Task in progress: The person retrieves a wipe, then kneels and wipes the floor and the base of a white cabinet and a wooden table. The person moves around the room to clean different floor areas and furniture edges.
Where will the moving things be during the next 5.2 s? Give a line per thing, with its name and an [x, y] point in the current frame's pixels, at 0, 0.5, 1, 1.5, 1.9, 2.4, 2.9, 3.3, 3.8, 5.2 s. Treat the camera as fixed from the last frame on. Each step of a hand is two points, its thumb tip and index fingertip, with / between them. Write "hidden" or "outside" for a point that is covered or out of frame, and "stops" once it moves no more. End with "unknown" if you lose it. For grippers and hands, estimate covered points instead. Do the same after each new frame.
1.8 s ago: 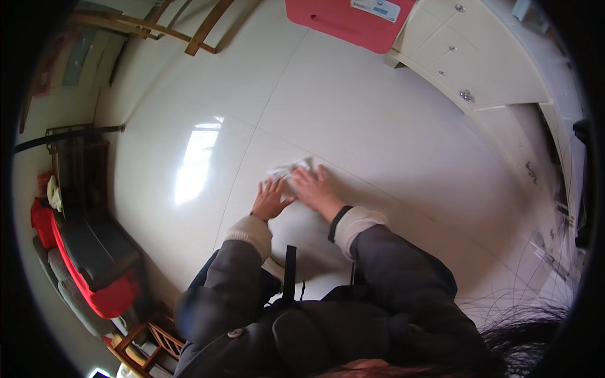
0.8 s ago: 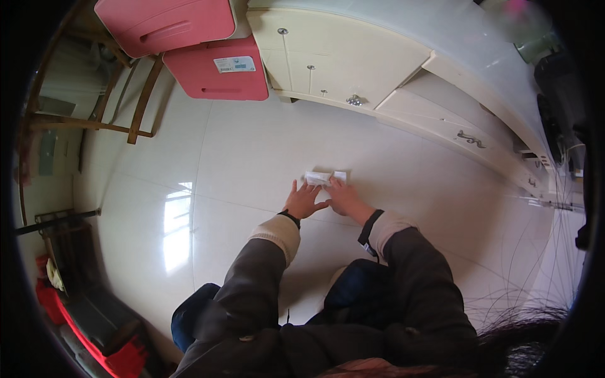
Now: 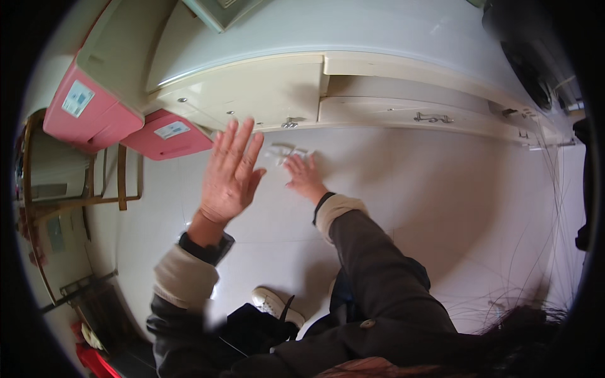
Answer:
white cleaning wipe: [288, 153] [423, 144] [260, 218] [426, 194] [266, 212] [373, 204] [366, 189] [396, 183] [405, 185] [518, 185]
left hand: [256, 171]/[259, 135] [319, 63]/[319, 24] [314, 55]/[316, 24] [311, 58]/[316, 24] [323, 56]/[322, 22] [307, 53]/[309, 21] [310, 54]/[308, 27] [313, 56]/[311, 31] [280, 47]/[282, 21] [419, 71]/[429, 30]
right hand: [289, 186]/[288, 164] [400, 155]/[416, 148] [262, 247]/[263, 225] [395, 194]/[412, 190] [266, 242]/[269, 222] [354, 227]/[369, 211] [356, 204]/[360, 200] [400, 187]/[399, 186] [411, 187]/[412, 187] [519, 189]/[514, 187]

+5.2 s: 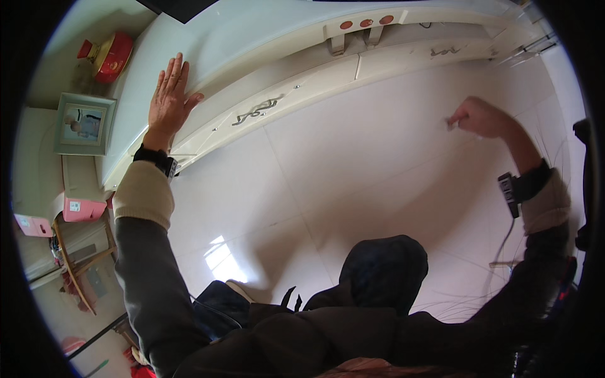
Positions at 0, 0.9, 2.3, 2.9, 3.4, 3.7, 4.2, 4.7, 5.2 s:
white cleaning wipe: [450, 124] [343, 100] [294, 122] [397, 106] [381, 147] [335, 182] [453, 152] [380, 202] [399, 156]
left hand: [203, 96]/[184, 62] [194, 101]/[177, 63] [203, 102]/[181, 60] [195, 101]/[178, 62] [187, 100]/[173, 62] [189, 91]/[173, 55] [239, 51]/[226, 13] [246, 55]/[235, 16] [253, 56]/[241, 15]
right hand: [453, 128]/[446, 128] [335, 121]/[335, 103] [267, 138]/[283, 121] [383, 118]/[396, 108] [363, 167]/[377, 151] [328, 205]/[332, 184] [434, 157]/[448, 149] [373, 219]/[378, 199] [388, 175]/[399, 158]

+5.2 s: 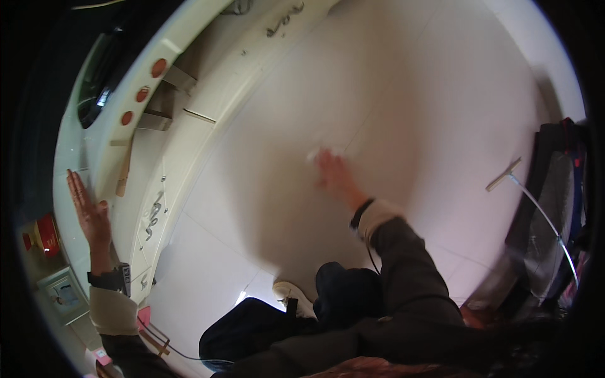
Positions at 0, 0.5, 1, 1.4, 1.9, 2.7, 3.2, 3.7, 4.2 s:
white cleaning wipe: [320, 155] [388, 114] [378, 119] [352, 137] [406, 59] [307, 54] [223, 165] [280, 81] [313, 52]
left hand: [104, 196]/[76, 172] [125, 193]/[79, 168] [117, 203]/[73, 174] [142, 91]/[107, 59] [135, 90]/[95, 68] [150, 90]/[97, 63] [154, 92]/[99, 61] [148, 96]/[100, 64] [154, 95]/[103, 58]
right hand: [320, 180]/[320, 158] [389, 132]/[389, 113] [383, 142]/[378, 120] [362, 156]/[353, 135] [388, 65]/[403, 56] [289, 73]/[298, 57] [231, 183]/[222, 167] [288, 86]/[280, 78] [303, 62]/[310, 55]

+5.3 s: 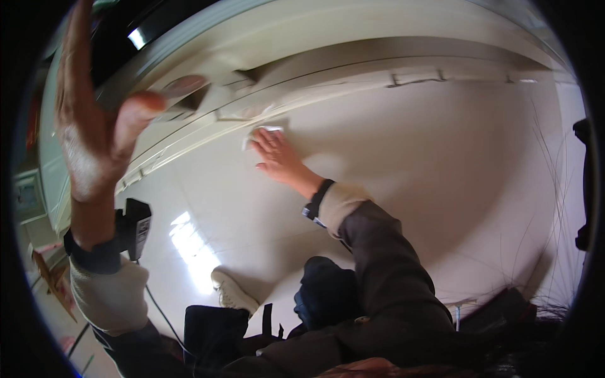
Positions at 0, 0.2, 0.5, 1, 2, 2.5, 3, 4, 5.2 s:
white cleaning wipe: [263, 134] [402, 114] [458, 127] [336, 200] [410, 167] [430, 169] [403, 182] [495, 191] [410, 130]
right hand: [262, 165]/[257, 141] [384, 134]/[393, 115] [433, 127]/[448, 122] [334, 225]/[334, 202] [391, 191]/[403, 170] [407, 191]/[421, 175] [381, 200]/[397, 179] [487, 180]/[495, 189] [397, 155]/[407, 135]

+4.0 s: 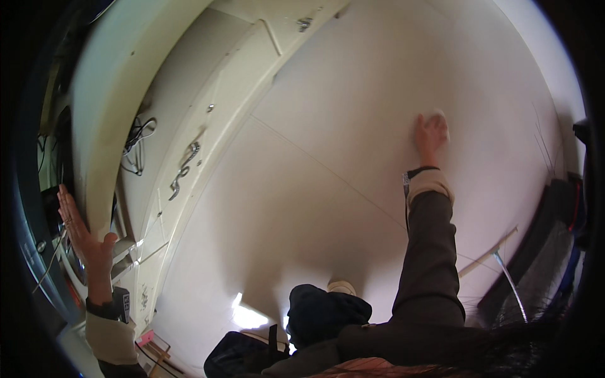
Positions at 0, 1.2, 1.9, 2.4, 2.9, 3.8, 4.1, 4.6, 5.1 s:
white cleaning wipe: [439, 121] [287, 155] [481, 54] [331, 61] [301, 67] [302, 62] [288, 97] [319, 63] [348, 36]
left hand: [117, 236]/[66, 191] [129, 236]/[68, 189] [140, 228]/[81, 180] [113, 215]/[55, 151] [152, 80]/[119, 39] [148, 74]/[112, 35] unknown
right hand: [420, 118]/[439, 117] [292, 184]/[287, 162] [462, 68]/[474, 51] [330, 86]/[332, 63] [294, 97]/[286, 78] [287, 88]/[283, 70] [298, 121]/[285, 102] [301, 46]/[299, 36] [341, 56]/[340, 36]

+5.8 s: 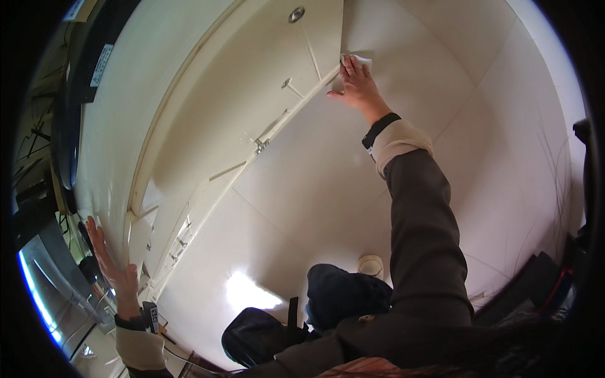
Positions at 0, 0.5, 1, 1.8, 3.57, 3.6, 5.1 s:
white cleaning wipe: [357, 63] [309, 105] [266, 146] [300, 115] [404, 124] [420, 123] [461, 148]
right hand: [330, 95]/[342, 62] [275, 128]/[275, 106] [265, 181]/[257, 158] [287, 153]/[282, 129] [375, 152]/[385, 130] [391, 142]/[407, 124] [436, 142]/[454, 135]

